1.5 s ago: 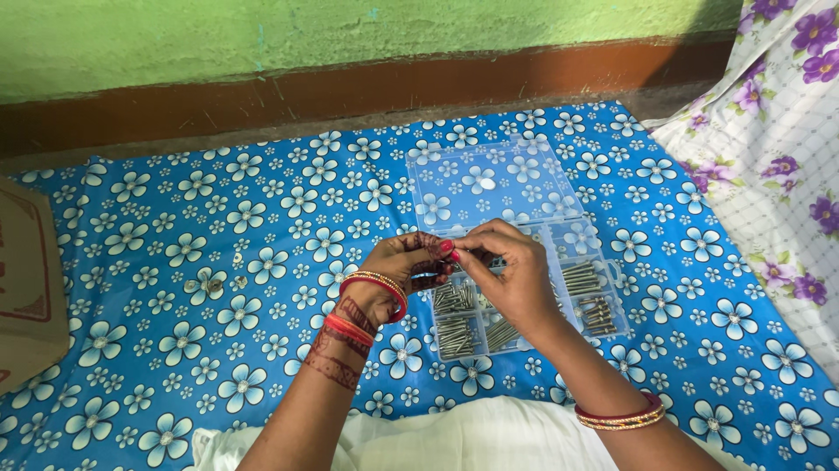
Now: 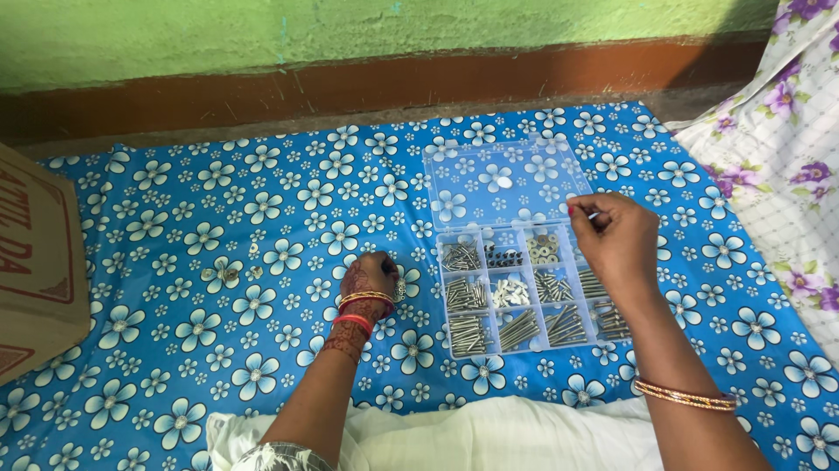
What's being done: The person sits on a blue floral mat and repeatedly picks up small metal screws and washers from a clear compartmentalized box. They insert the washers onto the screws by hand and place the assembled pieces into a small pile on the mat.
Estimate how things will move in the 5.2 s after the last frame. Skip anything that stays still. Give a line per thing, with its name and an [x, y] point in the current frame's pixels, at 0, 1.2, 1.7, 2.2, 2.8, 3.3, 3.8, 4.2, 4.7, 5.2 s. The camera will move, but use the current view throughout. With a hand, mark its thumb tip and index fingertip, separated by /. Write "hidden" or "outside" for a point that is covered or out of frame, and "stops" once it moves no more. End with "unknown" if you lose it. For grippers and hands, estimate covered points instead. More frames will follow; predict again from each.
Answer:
thin metal screw: [591, 216] [475, 246] [475, 243] [473, 243] [473, 247] [477, 245] [476, 242] hidden hidden hidden
thin metal screw: hidden hidden hidden hidden hidden hidden hidden hidden [577, 210] [543, 221]
left hand: [393, 275]/[392, 272] [462, 244]/[466, 249] [459, 246]/[466, 248] [458, 244]/[463, 248] [458, 247]/[464, 247] [458, 247]/[465, 247] [456, 241]/[464, 245] [423, 250]/[416, 248] [387, 279]/[386, 275] [384, 275]/[375, 274]
right hand: [572, 212]/[571, 204] [482, 252]/[477, 243] [480, 248]/[475, 239] [478, 252]/[475, 241] [481, 252]/[473, 240] [487, 250]/[479, 236] [488, 245]/[486, 237] [599, 231]/[601, 225] [567, 211]/[567, 204] [531, 225]/[532, 217]

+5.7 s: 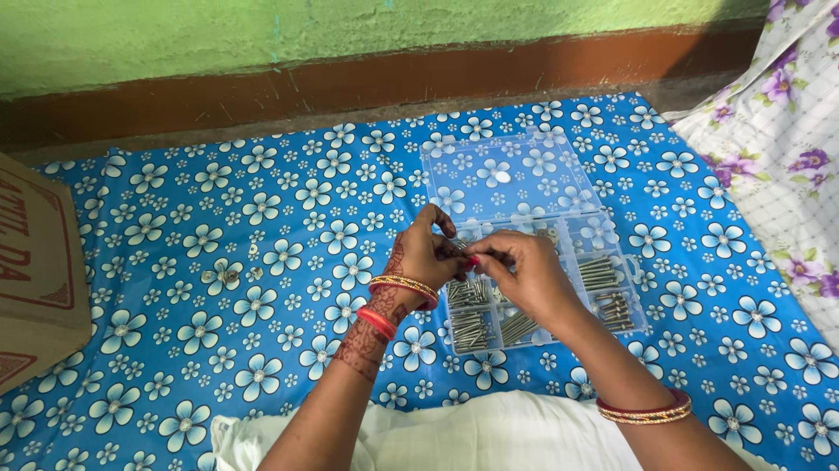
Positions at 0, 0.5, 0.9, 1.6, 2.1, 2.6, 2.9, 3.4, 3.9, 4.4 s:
thin metal screw: [464, 249] [463, 250] [469, 248] [468, 246] [473, 247] [526, 235] hidden hidden hidden hidden
thin metal screw: hidden hidden hidden hidden hidden hidden hidden [577, 218] [503, 235] [471, 246]
left hand: [469, 261]/[448, 234] [464, 250]/[447, 233] [461, 249]/[462, 249] [455, 246]/[456, 248] [463, 245]/[462, 249] [443, 244]/[448, 237] [395, 251]/[396, 245] [389, 278]/[388, 278] [435, 242]/[431, 236] [468, 246]/[465, 221]
right hand: [478, 260]/[468, 250] [473, 263]/[469, 255] [475, 254]/[476, 247] [475, 250]/[471, 242] [477, 252]/[473, 242] [529, 240]/[526, 235] [592, 236]/[602, 241] [568, 220]/[576, 217] [502, 238]/[497, 228] [478, 253]/[474, 244]

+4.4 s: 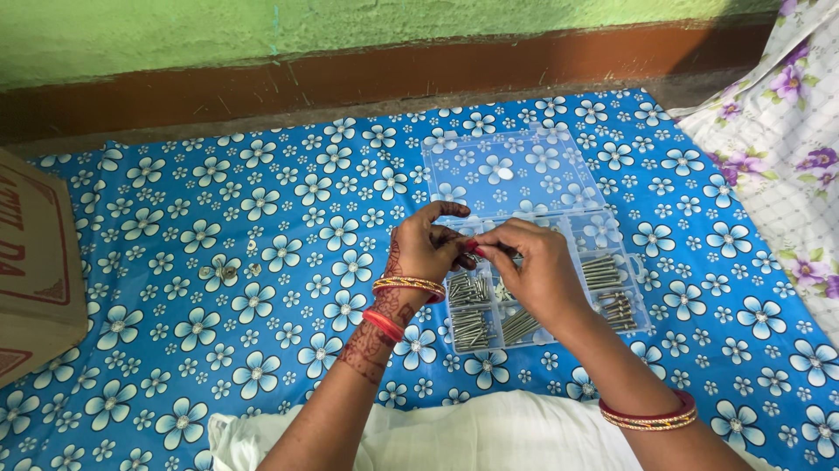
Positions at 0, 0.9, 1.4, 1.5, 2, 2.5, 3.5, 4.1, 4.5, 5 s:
thin metal screw: [473, 242] [475, 240] [475, 239] [477, 239] [475, 241] [475, 241] [477, 243] [541, 221] hidden hidden
left hand: [469, 242]/[467, 216] [464, 238]/[470, 240] [461, 240]/[468, 239] [459, 240]/[467, 239] [465, 237]/[466, 241] [462, 236]/[467, 241] [465, 239]/[467, 244] [458, 243]/[453, 249] [391, 253]/[391, 250] [394, 277]/[391, 272]
right hand: [480, 249]/[476, 240] [483, 246]/[481, 236] [485, 243]/[479, 232] [485, 245]/[477, 232] [482, 246]/[477, 232] [485, 246]/[479, 233] [482, 249]/[478, 236] [544, 223]/[543, 219] [605, 236]/[609, 238] [565, 213]/[566, 207]

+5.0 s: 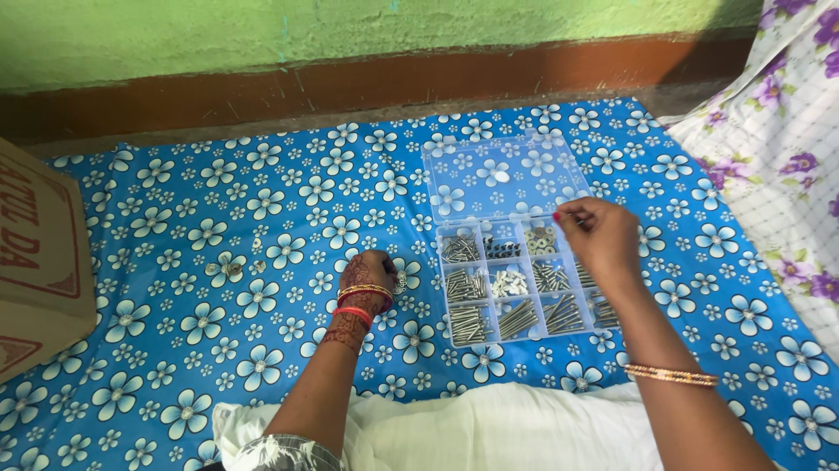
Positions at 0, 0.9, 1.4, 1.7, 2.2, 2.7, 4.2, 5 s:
thin metal screw: [568, 216] [482, 240] [483, 233] [483, 234] [484, 234] [481, 236] [481, 241] hidden
left hand: [394, 278]/[392, 273] [476, 239]/[468, 215] [472, 232]/[479, 231] [468, 235]/[476, 237] [470, 236]/[475, 237] [468, 239]/[470, 239] [470, 240]/[469, 244] [409, 254]/[404, 250]
right hand: [558, 216]/[558, 210] [489, 246]/[481, 231] [492, 238]/[490, 229] [493, 239]/[488, 226] [491, 240]/[488, 225] [487, 241]/[486, 229] [485, 246]/[484, 233] [593, 225]/[594, 226]

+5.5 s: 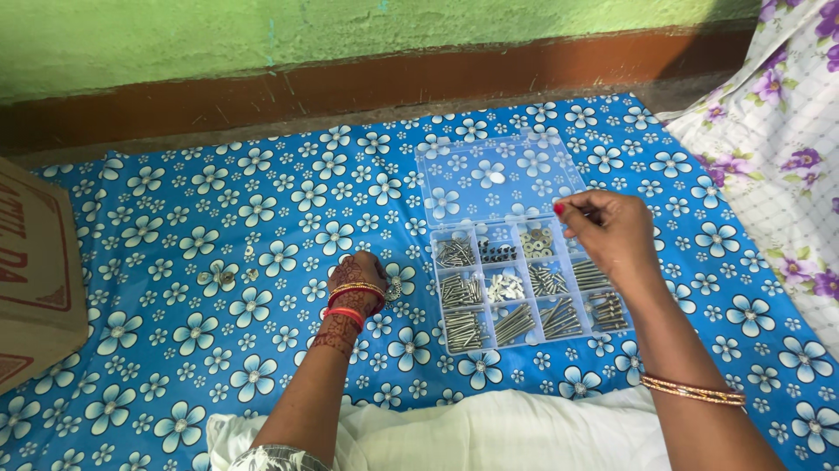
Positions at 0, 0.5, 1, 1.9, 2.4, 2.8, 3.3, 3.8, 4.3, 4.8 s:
thin metal screw: [577, 209] [503, 235] [467, 251] [467, 241] [467, 242] [466, 243] [468, 244] [467, 244] [466, 245] hidden
left hand: [384, 284]/[380, 279] [436, 247]/[428, 241] [462, 251]/[452, 230] [452, 245]/[458, 244] [455, 246]/[456, 245] [449, 245]/[455, 243] [453, 247]/[459, 246] [455, 244]/[453, 245] [454, 244]/[457, 244] [397, 269]/[383, 263]
right hand: [561, 208]/[560, 207] [496, 241]/[490, 232] [475, 256]/[471, 248] [473, 245]/[469, 234] [471, 249]/[468, 236] [475, 248]/[472, 235] [473, 250]/[470, 235] [471, 250]/[469, 239] [472, 249]/[468, 239] [581, 239]/[588, 239]

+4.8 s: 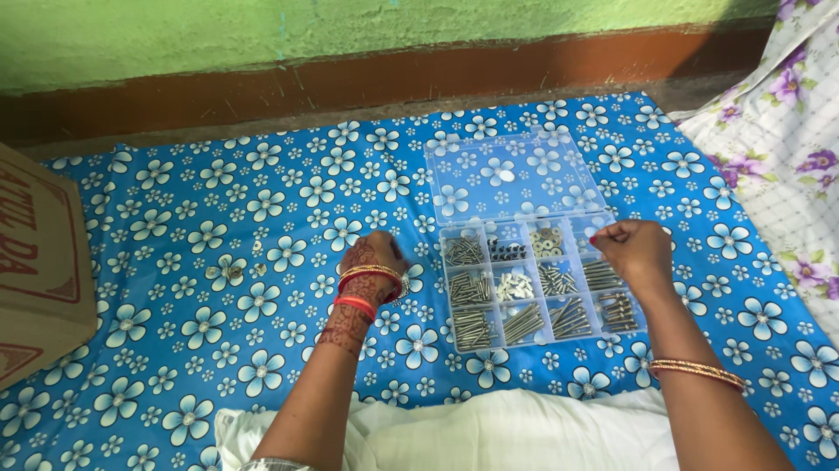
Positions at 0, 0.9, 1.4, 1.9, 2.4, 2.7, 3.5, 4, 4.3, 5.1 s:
thin metal screw: hidden [575, 209] [548, 215] [519, 229] [477, 246] [475, 248] [482, 242] stops
left hand: [408, 267]/[393, 261] [397, 290]/[390, 275] [385, 290]/[380, 280] [411, 249]/[407, 246] [470, 244]/[469, 224] [465, 246]/[473, 219] [470, 247]/[474, 248] stops
right hand: [593, 241]/[600, 240] [565, 212]/[563, 204] [540, 222]/[536, 213] [515, 235]/[510, 224] [484, 254]/[478, 241] [485, 253]/[478, 244] [488, 250]/[482, 235] stops

